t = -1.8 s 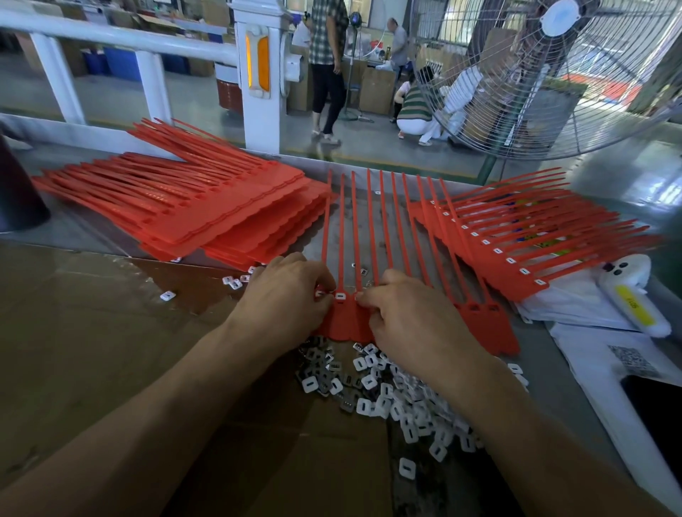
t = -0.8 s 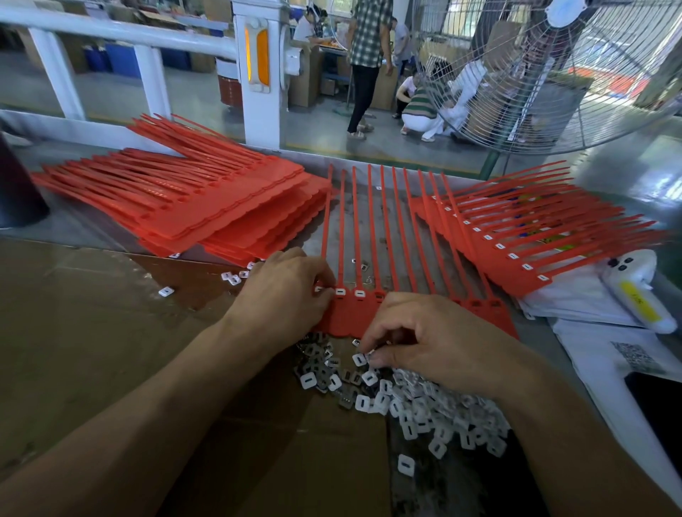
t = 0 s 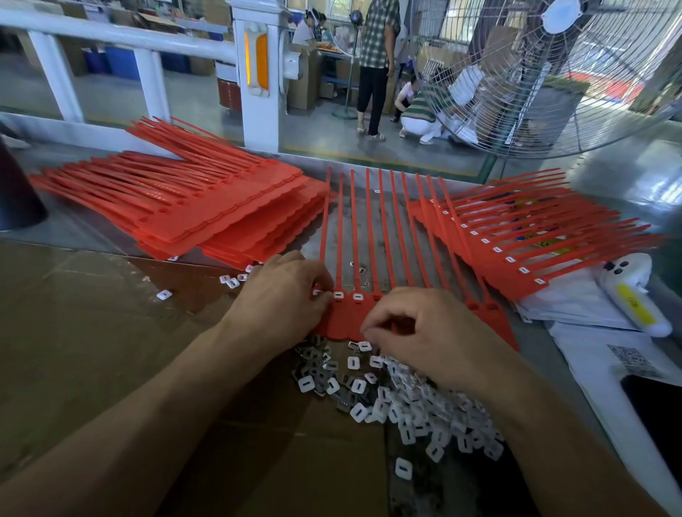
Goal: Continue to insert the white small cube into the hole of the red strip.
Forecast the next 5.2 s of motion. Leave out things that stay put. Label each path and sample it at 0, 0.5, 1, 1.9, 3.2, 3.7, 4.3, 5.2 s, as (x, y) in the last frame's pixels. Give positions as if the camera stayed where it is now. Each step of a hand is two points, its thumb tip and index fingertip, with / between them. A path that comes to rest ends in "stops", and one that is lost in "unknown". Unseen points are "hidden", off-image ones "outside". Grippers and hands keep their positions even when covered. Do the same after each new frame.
red cable-tie strip: (409, 284) (393, 314) (374, 316) (410, 286) (376, 324) (403, 314) (393, 316) (392, 315)
small white square insert: hidden hidden hidden hidden hidden (411, 289) (399, 299) (396, 302)
left hand: (334, 285)/(335, 278) (334, 285)/(335, 276) (333, 286)/(335, 278) (334, 288)/(334, 280) (345, 290)/(355, 285) (340, 294)/(349, 284) stops
right hand: (366, 333)/(362, 337) (382, 282)/(380, 289) (378, 289)/(370, 292) (356, 350)/(358, 340) (368, 304)/(365, 302) (411, 292)/(404, 280) (400, 295)/(391, 290) (411, 301)/(392, 295)

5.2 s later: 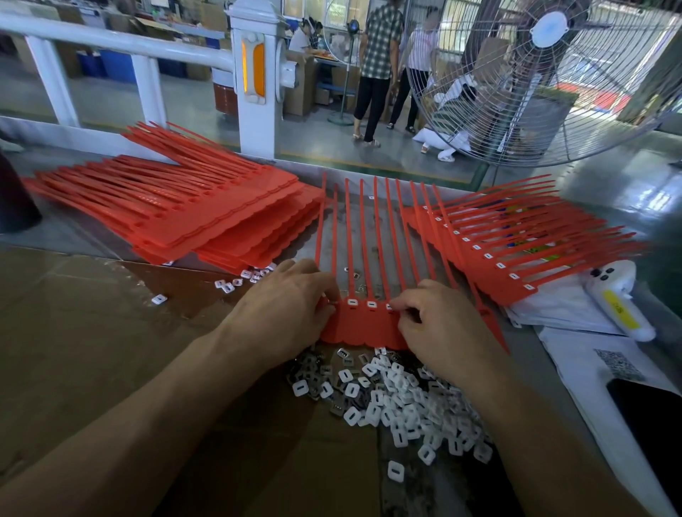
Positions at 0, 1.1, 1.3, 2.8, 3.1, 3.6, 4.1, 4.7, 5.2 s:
red cable-tie strip: (386, 320) (405, 300) (405, 300) (405, 316) (404, 317) (403, 318) (400, 321) (396, 305) (378, 316)
small white square insert: hidden hidden hidden hidden hidden hidden hidden (379, 355) (382, 339)
right hand: (404, 306)/(386, 300) (377, 362)/(376, 355) (377, 360)/(381, 354) (418, 302)/(413, 294) (409, 305)/(403, 299) (419, 306)/(406, 299) (417, 315)/(402, 320) (374, 361)/(372, 348) (380, 340)/(383, 336)

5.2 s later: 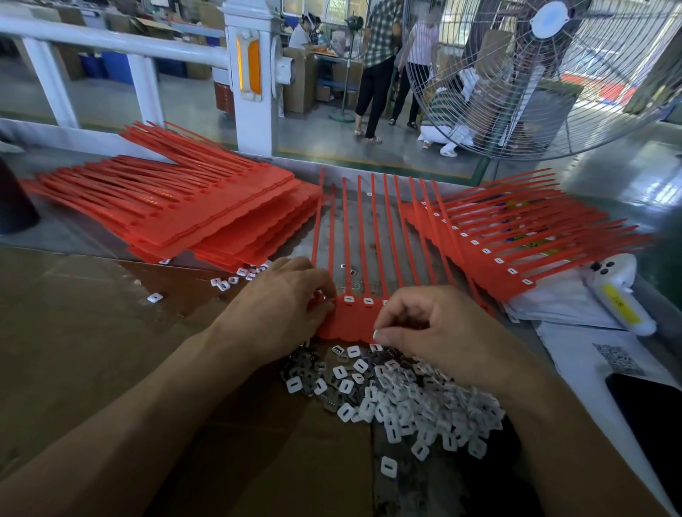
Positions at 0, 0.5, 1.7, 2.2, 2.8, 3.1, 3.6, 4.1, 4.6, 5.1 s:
red cable-tie strip: (373, 311) (403, 315) (402, 315) (403, 316) (397, 299) (398, 299) (384, 318) (400, 316) stops
small white square insert: (376, 335) (426, 296) (425, 305) hidden hidden hidden hidden (425, 306) stops
right hand: (374, 335)/(377, 332) (428, 289)/(422, 281) (443, 299)/(422, 296) (440, 312)/(431, 329) (355, 359)/(352, 348) (355, 364)/(344, 358) (387, 303)/(378, 300) (452, 291)/(453, 297) (444, 299)/(441, 304) (445, 291)/(444, 299)

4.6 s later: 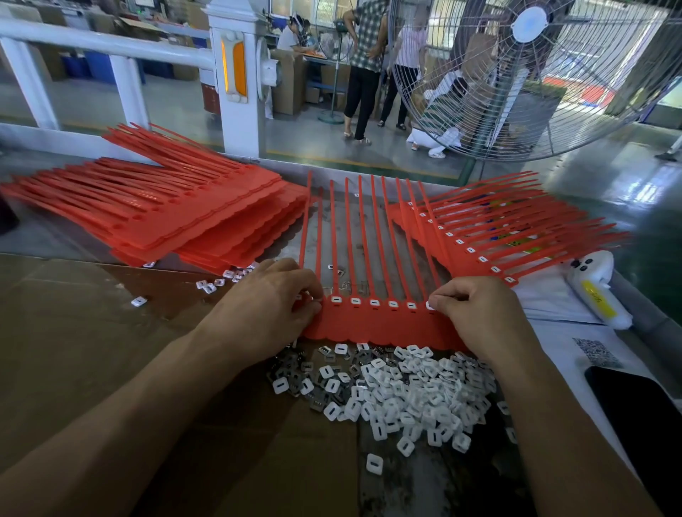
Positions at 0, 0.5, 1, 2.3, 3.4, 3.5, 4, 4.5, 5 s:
right hand: (430, 298)/(426, 303) (430, 290)/(430, 298) (429, 293)/(429, 300) (371, 366)/(369, 358) (451, 296)/(449, 290) (448, 298)/(445, 291) (460, 293)/(449, 285) (451, 296)/(448, 300) (445, 297)/(445, 299)

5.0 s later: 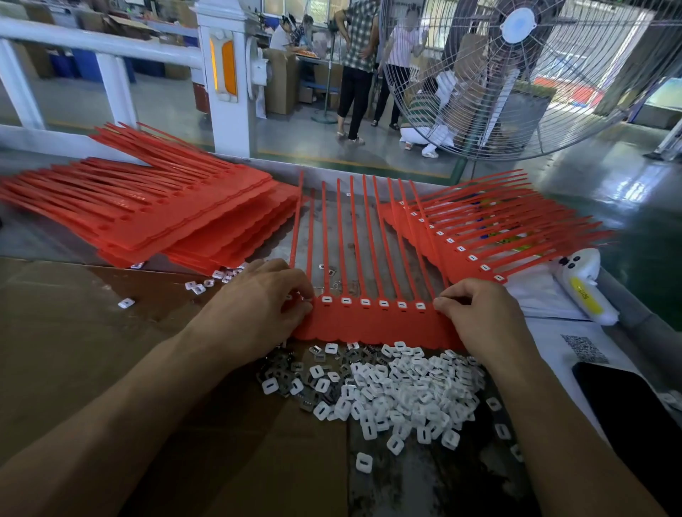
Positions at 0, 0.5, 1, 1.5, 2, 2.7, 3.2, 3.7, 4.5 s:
left hand: (311, 301)/(316, 289) (311, 301)/(316, 289) (311, 300)/(315, 291) (311, 301)/(316, 290) (312, 299)/(315, 289) (312, 302)/(316, 290) (312, 301)/(316, 289) (311, 303)/(316, 291) (313, 303)/(279, 283)
right hand: (436, 296)/(436, 298) (438, 297)/(436, 301) (394, 340)/(393, 333) (393, 348)/(395, 341) (435, 284)/(430, 277) (461, 289)/(460, 301) (457, 296)/(459, 310) (453, 299)/(458, 316) (453, 275)/(458, 288)

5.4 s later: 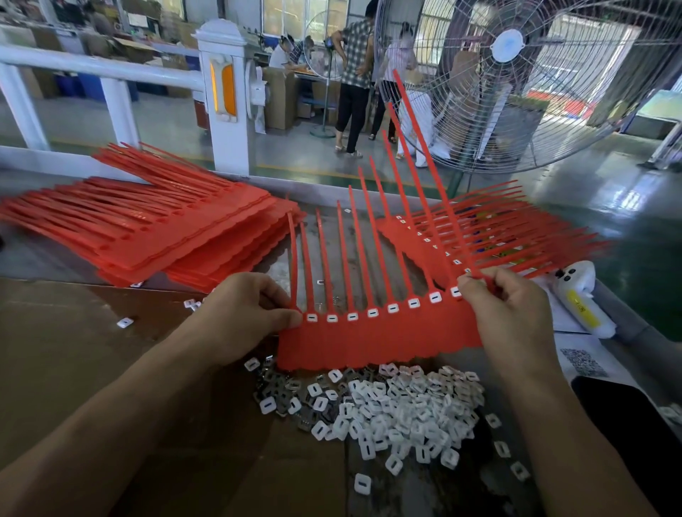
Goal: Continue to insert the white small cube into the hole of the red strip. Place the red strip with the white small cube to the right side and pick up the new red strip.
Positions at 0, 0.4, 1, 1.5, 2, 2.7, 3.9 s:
red cable-tie strip: (385, 322) (403, 308) (394, 296) (371, 293) (446, 260) (456, 253) (456, 253)
small white square insert: (331, 318) (350, 299) (347, 277) (326, 269) hidden hidden hidden
small white square insert: (353, 317) (371, 298) (365, 281) (344, 275) hidden hidden hidden
small white square insert: (373, 312) (392, 297) (384, 284) (362, 279) hidden hidden hidden
small white square insert: (393, 308) (412, 295) (404, 285) (381, 283) hidden hidden hidden
small white square insert: (413, 303) (434, 293) (425, 285) (400, 284) hidden hidden hidden
small white square insert: (435, 297) (456, 290) (447, 284) (421, 284) hidden hidden hidden
small white square insert: (456, 291) (478, 287) (469, 283) (441, 283) hidden hidden hidden
left hand: (301, 317)/(290, 311) (313, 297)/(305, 293) (300, 288)/(316, 258) (280, 272)/(287, 240) (293, 280)/(299, 257) (248, 244)/(256, 248) (265, 243)/(320, 266)
right hand: (462, 277)/(457, 280) (493, 271)/(484, 269) (485, 272)/(475, 273) (451, 285)/(443, 272) (486, 288)/(487, 276) (450, 279)/(435, 298) (408, 293)/(400, 308)

